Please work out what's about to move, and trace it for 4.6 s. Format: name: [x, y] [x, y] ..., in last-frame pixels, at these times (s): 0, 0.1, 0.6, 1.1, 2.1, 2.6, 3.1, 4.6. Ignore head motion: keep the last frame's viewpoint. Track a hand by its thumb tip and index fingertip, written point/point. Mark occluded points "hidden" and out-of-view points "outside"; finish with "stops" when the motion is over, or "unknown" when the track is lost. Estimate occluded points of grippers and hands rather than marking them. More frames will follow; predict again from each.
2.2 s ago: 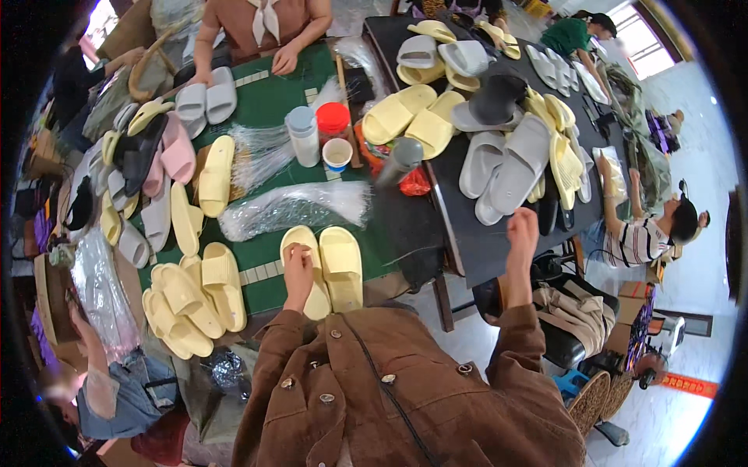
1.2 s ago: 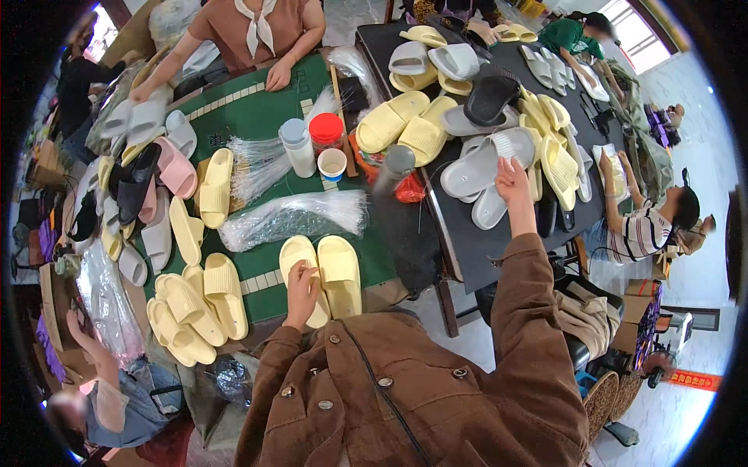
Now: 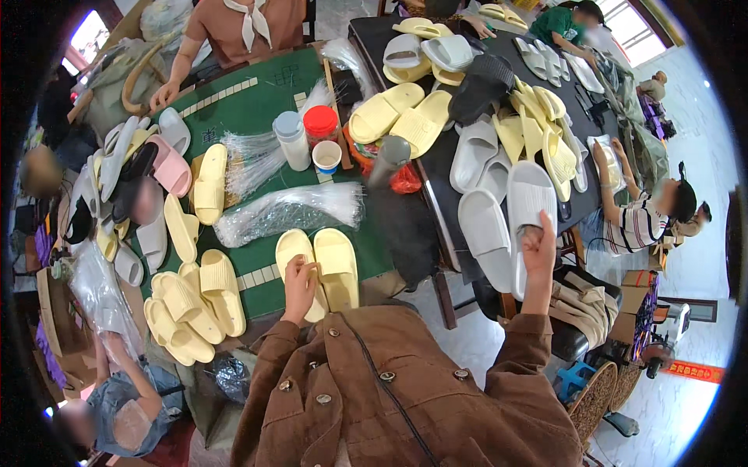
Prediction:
yellow slipper (left foot): [300, 273] [300, 273] [300, 273] [300, 273] [240, 294] [174, 314] stops
yellow slipper (right foot): [337, 269] [337, 269] [337, 269] [337, 269] [277, 284] [202, 301] stops
gray slipper (right foot): [532, 222] [523, 226] [518, 208] [501, 203] [357, 229] [337, 252] [336, 261] [336, 261]
gray slipper (left foot): [486, 238] [485, 239] [470, 221] [468, 222] [328, 265] [296, 265] stops
left hand: [312, 278]/[315, 265] [312, 277]/[316, 265] [311, 276]/[314, 263] [317, 307]/[323, 291] [282, 307]/[270, 297] [206, 310]/[197, 307] [251, 293]/[232, 282] [326, 275]/[334, 245]
right hand: [544, 212]/[542, 219] [537, 216]/[535, 224] [516, 206]/[513, 215] [493, 217]/[501, 207] [357, 244]/[363, 238] [321, 264]/[328, 261] [362, 264]/[350, 256] [357, 215]/[353, 211]

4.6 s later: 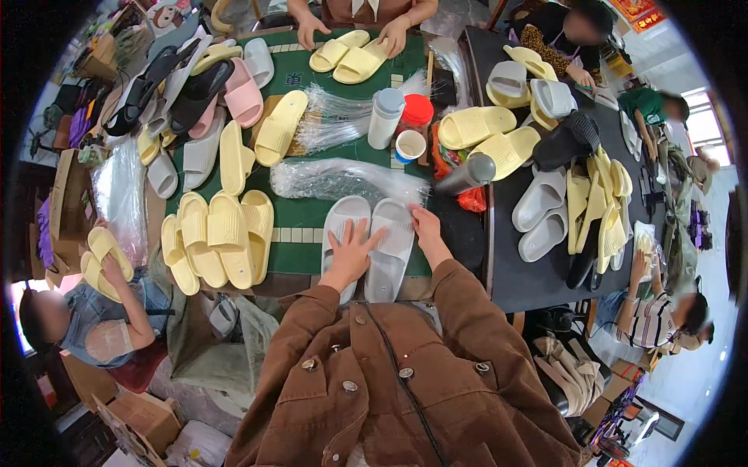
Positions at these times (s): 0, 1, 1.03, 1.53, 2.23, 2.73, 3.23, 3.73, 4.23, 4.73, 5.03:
clear plastic tie: hidden [370, 261] [367, 262] [364, 266] hidden hidden hidden hidden hidden hidden [360, 225]
left hand: [364, 257]/[384, 232] [341, 230]/[352, 229] [335, 230]/[346, 228] [323, 282]/[326, 270] [367, 277]/[348, 247] [369, 258]/[354, 246] [368, 257]/[358, 255] [367, 264]/[358, 261] [366, 269]/[360, 264] [363, 269]/[354, 261] [356, 237]/[358, 227]
right hand: [412, 211]/[408, 206] [391, 280]/[384, 282] [394, 281]/[387, 284] [407, 269]/[403, 263] [378, 273]/[381, 253] [368, 268]/[371, 256] [386, 220]/[385, 209] [361, 215]/[368, 212] [359, 210]/[367, 214] [363, 217]/[361, 216] [365, 229]/[364, 224]

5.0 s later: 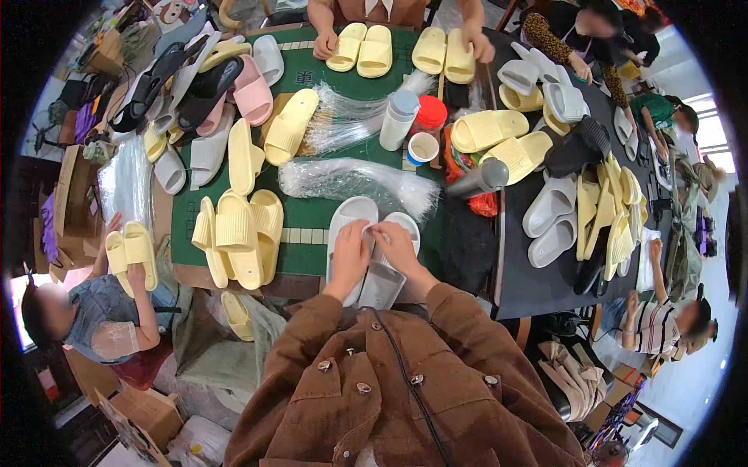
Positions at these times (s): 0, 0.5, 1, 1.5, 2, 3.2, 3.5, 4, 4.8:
gray slipper (right foot): [390, 259] [390, 259] [390, 259] [390, 259] [390, 259] [390, 259] [390, 259] [390, 259] [369, 252]
gray slipper (left foot): [351, 248] [351, 248] [351, 248] [351, 248] [351, 248] [351, 248] [351, 248] [351, 248] [326, 250]
gray slipper (left foot): [550, 204] [550, 204] [550, 204] [550, 204] [550, 204] [550, 204] [551, 206] [525, 264] [516, 265]
gray slipper (right foot): [553, 241] [553, 241] [553, 241] [553, 241] [553, 241] [548, 238] [547, 240] [540, 282] [542, 273]
left hand: [367, 240]/[369, 230] [371, 238]/[370, 235] [366, 237]/[368, 234] [368, 240]/[370, 236] [378, 239]/[378, 236] [362, 257]/[382, 240] [351, 259]/[369, 239] [342, 252]/[358, 230] [355, 273]/[352, 256]
right hand: [376, 232]/[375, 226] [379, 231]/[379, 229] [387, 235]/[388, 226] [386, 235]/[385, 230] [389, 238]/[390, 234] [550, 216]/[554, 221] [555, 210]/[556, 221] [527, 273]/[534, 276] [530, 263]/[538, 269]

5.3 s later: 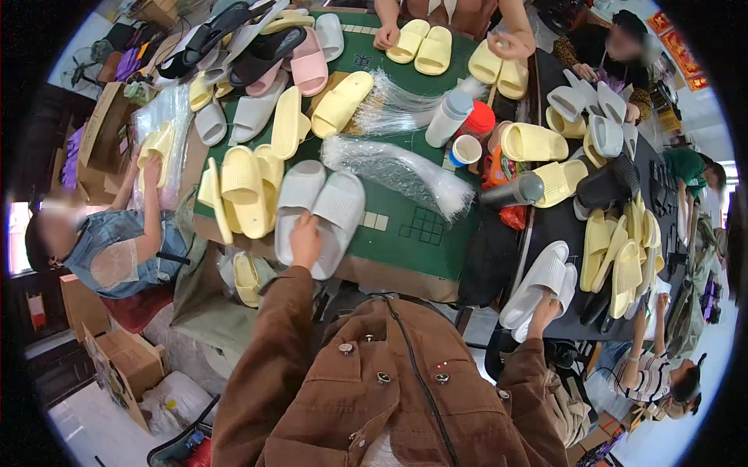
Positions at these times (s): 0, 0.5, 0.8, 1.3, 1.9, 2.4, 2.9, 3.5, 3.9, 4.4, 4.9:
gray slipper (right foot): [334, 222] [308, 208] stops
gray slipper (left foot): [298, 210] [270, 201] stops
gray slipper (left foot): [534, 284] [432, 242] [366, 230] [372, 234] stops
gray slipper (right foot): [552, 299] [476, 237] [404, 243] [408, 245] stops
clear plastic tie: hidden hidden hidden hidden [458, 195] [393, 246] [374, 238] [376, 252] [380, 256] hidden hidden
left hand: [315, 232]/[315, 222] [295, 217]/[292, 206] [324, 232]/[312, 208] [379, 240]/[384, 211] [377, 247]/[385, 217] [371, 243]/[375, 235] [330, 223]/[338, 218] [334, 239]/[336, 241] [349, 264]/[358, 257] [387, 267]/[374, 237] [395, 249]/[384, 238]
right hand: [548, 291]/[548, 295] [456, 257]/[460, 245] [390, 241]/[393, 236] [451, 243]/[455, 228] [482, 203]/[475, 191] [415, 252]/[408, 250] [416, 257]/[409, 253] [408, 257]/[406, 255] [405, 251]/[405, 248] [394, 252]/[397, 238] [389, 257]/[392, 244]

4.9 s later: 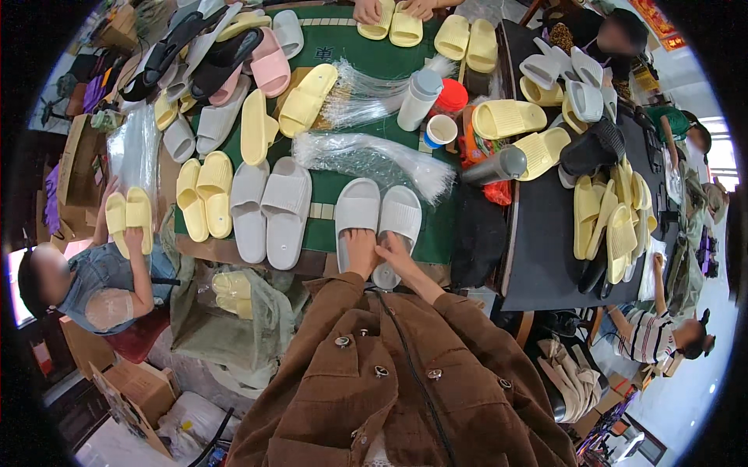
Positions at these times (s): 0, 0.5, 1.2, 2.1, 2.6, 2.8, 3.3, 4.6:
left hand: [381, 240]/[368, 231] [384, 237]/[369, 240] [384, 238]/[367, 240] [379, 208]/[381, 200] [375, 210]/[376, 207] [376, 213]/[378, 209] [373, 206]/[377, 201] [372, 218]/[372, 215]
right hand: [376, 249]/[378, 235] [406, 204]/[403, 198] [378, 198]/[374, 193] [384, 204]/[383, 199] [388, 200]/[386, 201] [391, 198]/[388, 199] [387, 209]/[385, 201] [383, 213]/[384, 208]

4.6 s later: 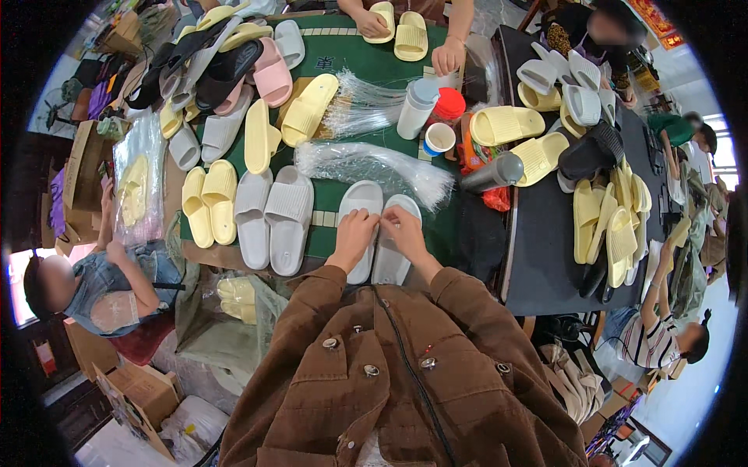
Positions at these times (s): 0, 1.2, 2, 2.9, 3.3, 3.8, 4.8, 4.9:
gray slipper (left foot): [359, 230] [359, 230] [359, 230] [359, 230] [359, 230] [359, 230] [356, 228] [345, 224]
yellow ribbed slipper: [621, 243] [625, 243] [582, 291] [593, 281] [579, 283] [563, 263] [556, 250] [554, 248]
yellow ribbed slipper: hidden hidden [566, 264] [576, 259] [576, 259] [576, 259] [534, 249] [529, 251]
left hand: [373, 225]/[373, 222] [372, 235]/[378, 217] [368, 240]/[377, 221] [368, 242]/[376, 221] [367, 240]/[377, 220] [369, 243]/[378, 221] [378, 257]/[377, 241] [369, 254]/[366, 242]
right hand: [383, 220]/[384, 215] [622, 259]/[625, 266] [543, 270]/[545, 274] [574, 280]/[595, 280] [569, 289]/[590, 282] [567, 267]/[570, 264] [550, 247]/[553, 245] [549, 247]/[552, 243]

